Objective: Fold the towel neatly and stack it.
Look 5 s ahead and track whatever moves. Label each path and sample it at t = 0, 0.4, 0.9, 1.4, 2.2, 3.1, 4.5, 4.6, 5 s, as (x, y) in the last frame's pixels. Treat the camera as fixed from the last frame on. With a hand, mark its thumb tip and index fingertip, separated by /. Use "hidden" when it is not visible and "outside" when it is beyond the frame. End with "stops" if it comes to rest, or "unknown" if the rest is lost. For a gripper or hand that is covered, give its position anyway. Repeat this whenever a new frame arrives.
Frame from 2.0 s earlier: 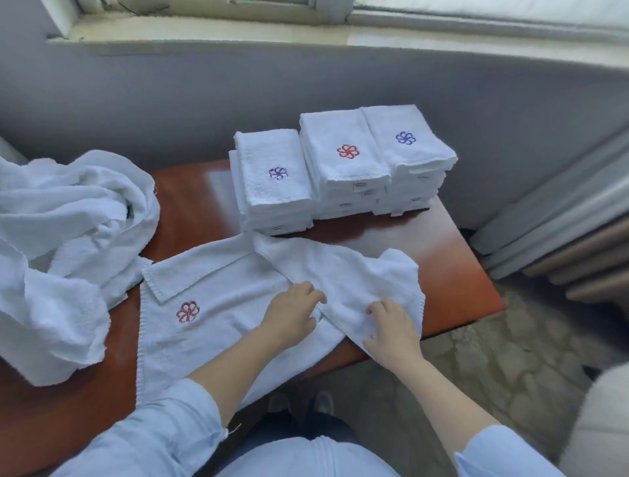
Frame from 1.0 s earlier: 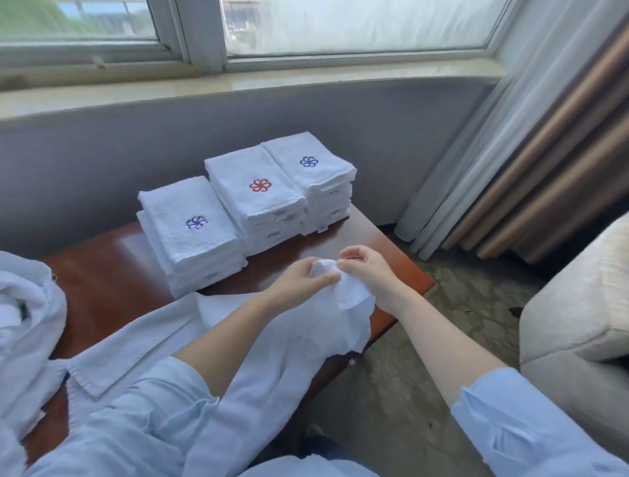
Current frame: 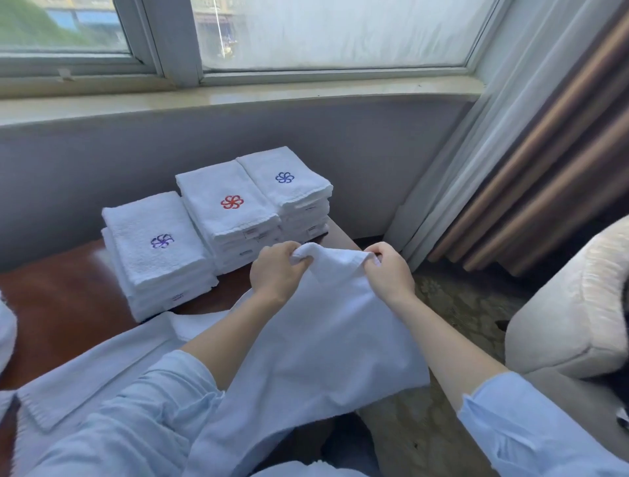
white towel with red flower embroidery: (260, 369) (227, 332) (251, 352) (247, 340) (253, 320) (268, 356) (282, 353) (282, 353) (272, 340)
left hand: (307, 253)/(305, 256) (318, 244)/(318, 239) (306, 284)/(299, 271) (274, 281)/(264, 267) (281, 246)/(282, 246) (317, 312)/(317, 305) (259, 363)/(255, 346) (226, 383)/(221, 368) (131, 421)/(128, 397)
right hand: (371, 256)/(364, 256) (372, 239)/(363, 237) (337, 268)/(323, 253) (337, 222)/(331, 227) (344, 195)/(340, 200) (375, 265)/(378, 268) (299, 316)/(279, 312) (276, 328)/(254, 326) (196, 373)/(174, 361)

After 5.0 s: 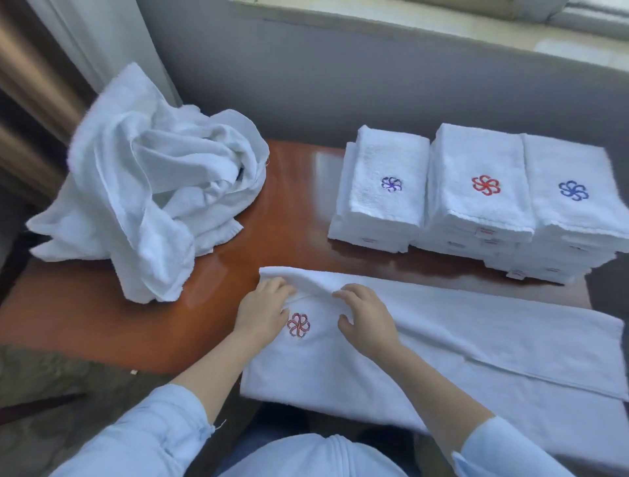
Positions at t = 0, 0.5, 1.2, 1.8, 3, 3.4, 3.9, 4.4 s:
white towel with red flower embroidery: (418, 344) (400, 350) (410, 367) (406, 359) (386, 346) (393, 343) stops
left hand: (286, 307)/(293, 288) (265, 284)/(271, 290) (254, 339)/(258, 348) (290, 324)/(295, 289) (349, 309)/(369, 294) (360, 314)/(368, 307) (476, 350)/(483, 328) (511, 340)/(508, 322)
right hand: (345, 316)/(336, 292) (313, 314)/(311, 293) (312, 368)/(310, 358) (326, 356)/(330, 318) (446, 350)/(434, 335) (469, 344)/(449, 332) (591, 392)/(572, 374) (552, 353)/(545, 339)

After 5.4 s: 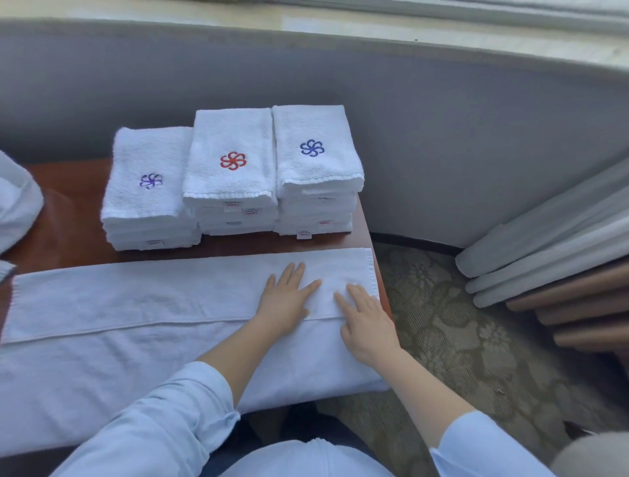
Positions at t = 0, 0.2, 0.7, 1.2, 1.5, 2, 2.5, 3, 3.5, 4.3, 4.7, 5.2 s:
white towel with red flower embroidery: (192, 339) (192, 339) (192, 339) (201, 337) (201, 348) (196, 328) (200, 296) (193, 293) (199, 305) (156, 316) (175, 306) (202, 295)
left hand: (306, 307)/(319, 275) (303, 324)/(309, 294) (287, 437)/(295, 395) (293, 402)/(294, 367) (289, 401)/(296, 386) (290, 303)/(287, 311) (288, 257)/(286, 260) (248, 289)/(239, 272) (88, 415)/(74, 411) outside outside (21, 300)/(22, 298)
right hand: (345, 319)/(339, 288) (343, 310)/(338, 278) (358, 402)/(349, 382) (361, 399)/(348, 369) (370, 392)/(358, 384) (372, 308)/(365, 309) (359, 257)/(351, 248) (297, 281)/(284, 271) (138, 373)/(118, 366) (89, 366)/(88, 362) (78, 287)/(74, 283) (101, 284)/(98, 285)

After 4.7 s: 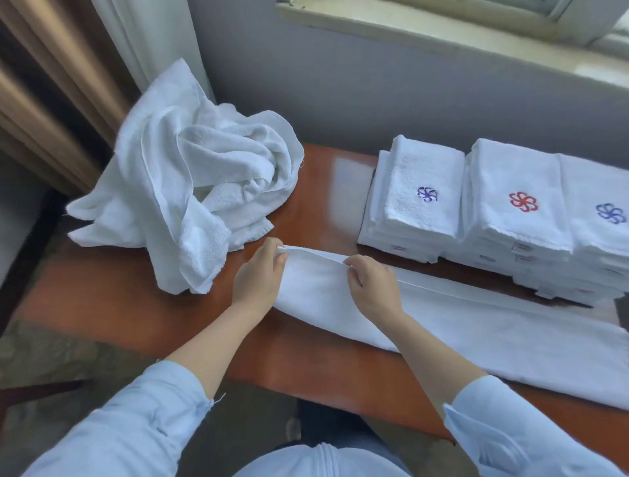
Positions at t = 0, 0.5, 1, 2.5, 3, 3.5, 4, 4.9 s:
white towel with red flower embroidery: (447, 325) (438, 315) (423, 315) (423, 315) (436, 314) (456, 320) (434, 318) (386, 299)
left hand: (281, 252)/(279, 253) (281, 257)/(276, 255) (314, 275)/(320, 264) (602, 374)/(599, 354) (590, 366)/(593, 352) (627, 340)/(622, 352) (531, 312)/(535, 322) (422, 298)/(429, 272)
right hand: (356, 271)/(347, 264) (345, 268)/(341, 268) (366, 301)/(367, 280) outside outside/(628, 379) (621, 367)/(617, 368) (593, 343)/(583, 324) (460, 314)/(462, 284)

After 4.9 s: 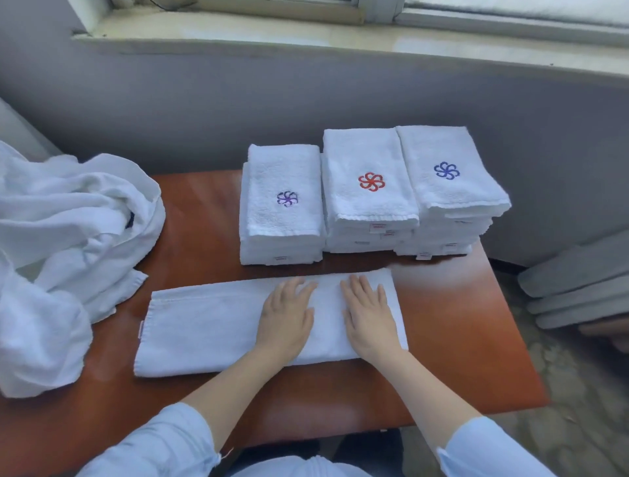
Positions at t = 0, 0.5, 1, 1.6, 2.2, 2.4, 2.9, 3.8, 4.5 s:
white towel with red flower embroidery: (270, 320) (275, 323) (275, 323) (275, 323) (268, 326) (268, 326) (288, 325) (339, 312) (337, 314)
left hand: (309, 304)/(311, 275) (328, 347)/(319, 292) (305, 337)/(285, 297) (163, 355)/(140, 326) (155, 343)/(157, 339) (153, 338)/(158, 335) (190, 333)/(216, 313) (337, 306)/(336, 286) (366, 349)/(340, 294)
right hand: (350, 306)/(346, 276) (334, 314)/(338, 282) (331, 331)/(330, 288) (215, 352)/(208, 315) (190, 359)/(191, 327) (181, 347)/(187, 325) (207, 325)/(209, 321) (398, 307)/(391, 303) (380, 338)/(362, 272)

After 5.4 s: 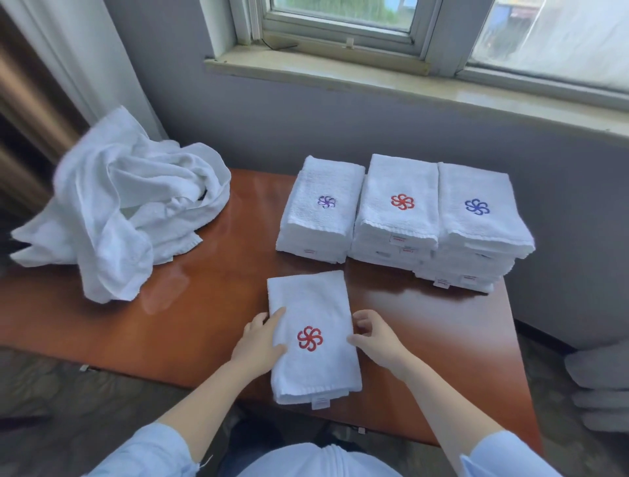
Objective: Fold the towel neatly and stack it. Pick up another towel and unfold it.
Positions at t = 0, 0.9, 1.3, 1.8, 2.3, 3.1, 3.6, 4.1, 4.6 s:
white towel with red flower embroidery: (313, 334) (308, 344) (297, 324) (297, 217) (324, 176) (324, 182) stops
left hand: (285, 342)/(281, 304) (275, 373)/(274, 321) (270, 354)/(265, 296) (255, 244)/(265, 184) (286, 189)/(302, 148) (293, 200)/(300, 173) (199, 225)/(191, 186) (85, 218)/(68, 190) (81, 210)/(70, 199)
right hand: (346, 335)/(352, 317) (341, 361)/(333, 325) (333, 345)/(324, 301) (341, 240)/(328, 197) (355, 197)/(352, 162) (342, 197)/(343, 177) (250, 212)/(234, 187) (137, 206)/(126, 181) (110, 201)/(109, 182)

